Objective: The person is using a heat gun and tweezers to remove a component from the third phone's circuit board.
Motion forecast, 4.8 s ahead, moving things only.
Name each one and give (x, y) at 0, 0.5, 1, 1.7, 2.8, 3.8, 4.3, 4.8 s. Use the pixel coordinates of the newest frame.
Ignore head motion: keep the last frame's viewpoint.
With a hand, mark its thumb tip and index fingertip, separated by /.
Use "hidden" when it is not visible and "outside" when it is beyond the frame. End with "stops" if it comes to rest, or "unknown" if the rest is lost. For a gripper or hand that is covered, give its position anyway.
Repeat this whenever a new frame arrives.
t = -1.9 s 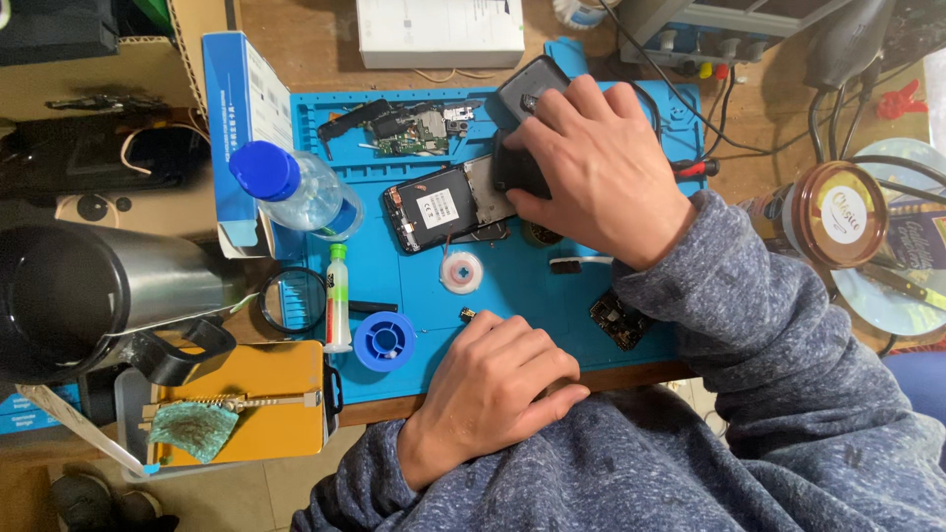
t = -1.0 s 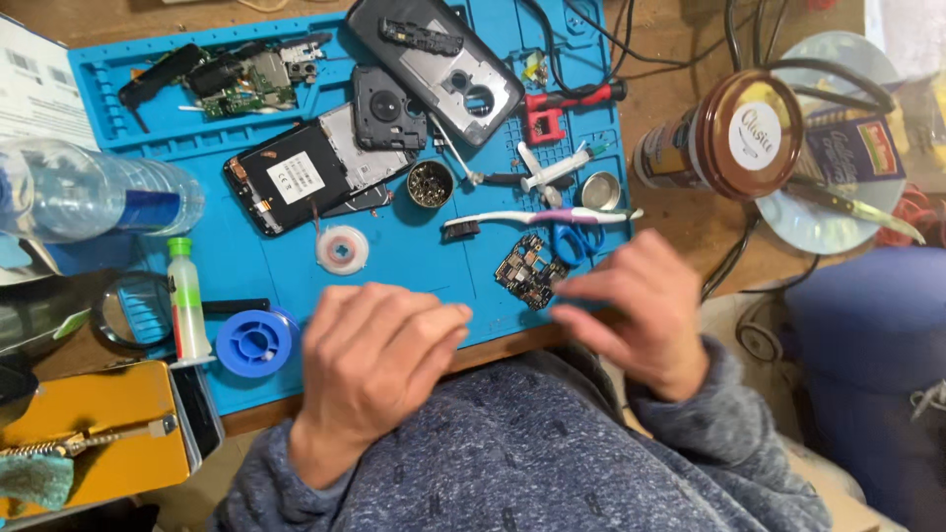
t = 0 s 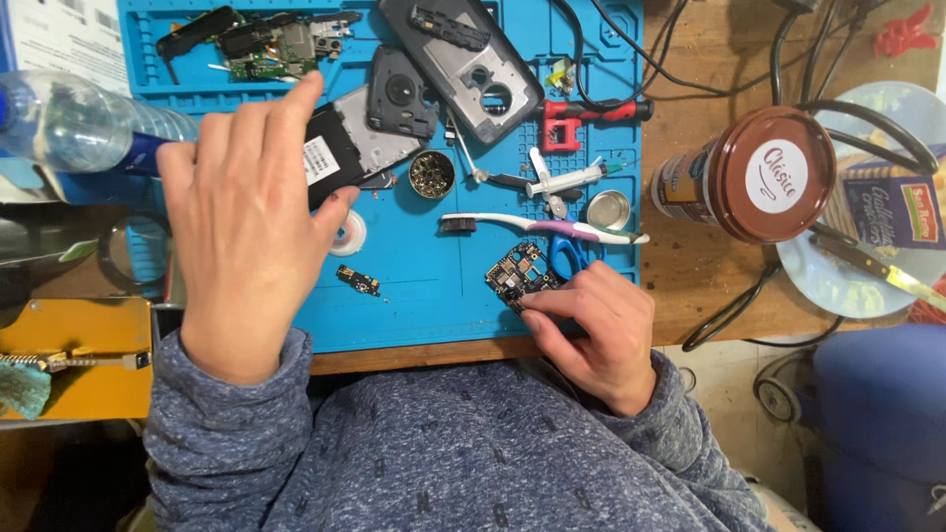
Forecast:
phone chassis with screen and white label: (349, 143) (356, 153) (354, 181) (437, 319) (518, 241) (505, 264) (403, 262) (353, 260)
small white spool of desoldering wick: (347, 233) (347, 233) hidden hidden (352, 247) (305, 221) stops
small narrow black circuit board: (358, 279) (358, 279) (358, 279) hidden (353, 285) (321, 269) (302, 260) (302, 260)
left hand: (351, 200)/(311, 89) (364, 201)/(315, 98) (353, 242)/(276, 132) (380, 276)/(308, 259) (340, 262)/(353, 222) (378, 317)/(356, 256) (315, 252)/(417, 214) (261, 238)/(346, 161)
right hand: (526, 318)/(529, 310) (532, 318)/(531, 311) (533, 328)/(533, 319) (448, 342)/(459, 325) (570, 235)/(567, 211) (541, 260)/(535, 214) (522, 274)/(545, 223) (521, 325)/(557, 271)

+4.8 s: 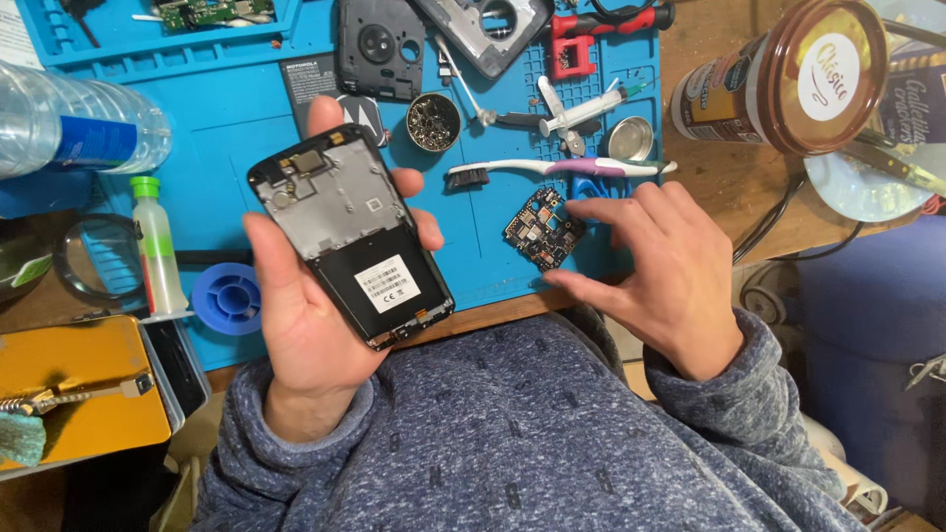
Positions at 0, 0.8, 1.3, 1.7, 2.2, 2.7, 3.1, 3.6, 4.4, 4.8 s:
phone chassis with screen and white label: (352, 236) (363, 271) (368, 272) (367, 279) (386, 288) (389, 282) (389, 273) (392, 274) (387, 284) (385, 287)
black phone motherboard with metal shields: (542, 228) (542, 228) (536, 229) (499, 226) (487, 244) (537, 217) (587, 211) (539, 246) (497, 257) (470, 267)
left hand: (250, 230)/(329, 120) (250, 250)/(410, 170) (259, 255)/(411, 172) (254, 258)/(417, 176) (255, 274)/(424, 171) (268, 276)/(427, 175) (272, 266)/(425, 171) (282, 266)/(425, 174) (252, 280)/(422, 174) (258, 284)/(423, 180)
right hand: (546, 280)/(578, 216) (534, 273)/(555, 228) (530, 280)/(566, 199) (524, 283)/(561, 190) (524, 287)/(548, 210) (635, 265)/(516, 238) (646, 286)/(547, 224) (568, 341)/(532, 248) (582, 312)/(561, 212) (598, 309)/(553, 206)

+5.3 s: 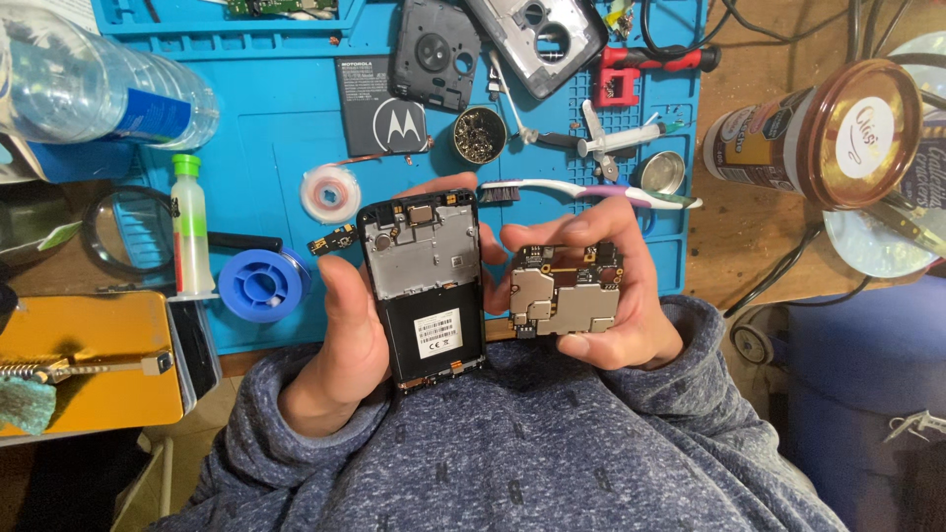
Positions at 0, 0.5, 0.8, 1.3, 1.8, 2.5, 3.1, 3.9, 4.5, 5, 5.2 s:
phone chassis with screen and white label: (423, 287) (425, 284) (441, 295) (444, 314) (447, 322) (452, 323) (446, 323) (442, 324) (436, 317) stops
black phone motherboard with metal shields: (566, 290) (569, 290) (516, 284) (480, 257) (489, 246) (475, 262) (455, 267) (452, 271) (449, 264) (449, 269) (449, 273)
left hand: (327, 270)/(471, 188) (333, 270)/(472, 189) (358, 274)/(486, 199) (437, 288)/(489, 206) (407, 293)/(493, 207) (455, 328)/(486, 198) (439, 322)/(487, 194) (424, 305)/(485, 193) (385, 291)/(478, 191) (378, 283)/(480, 190) (368, 287)/(481, 189)
right hand: (565, 349)/(575, 255) (575, 346)/(570, 249) (510, 337)/(543, 216) (485, 332)/(590, 214) (485, 309)/(552, 224) (479, 316)/(507, 242) (505, 313)/(503, 248) (489, 318)/(515, 248) (473, 311)/(497, 239) (474, 320)/(489, 241) (480, 330)/(493, 229)

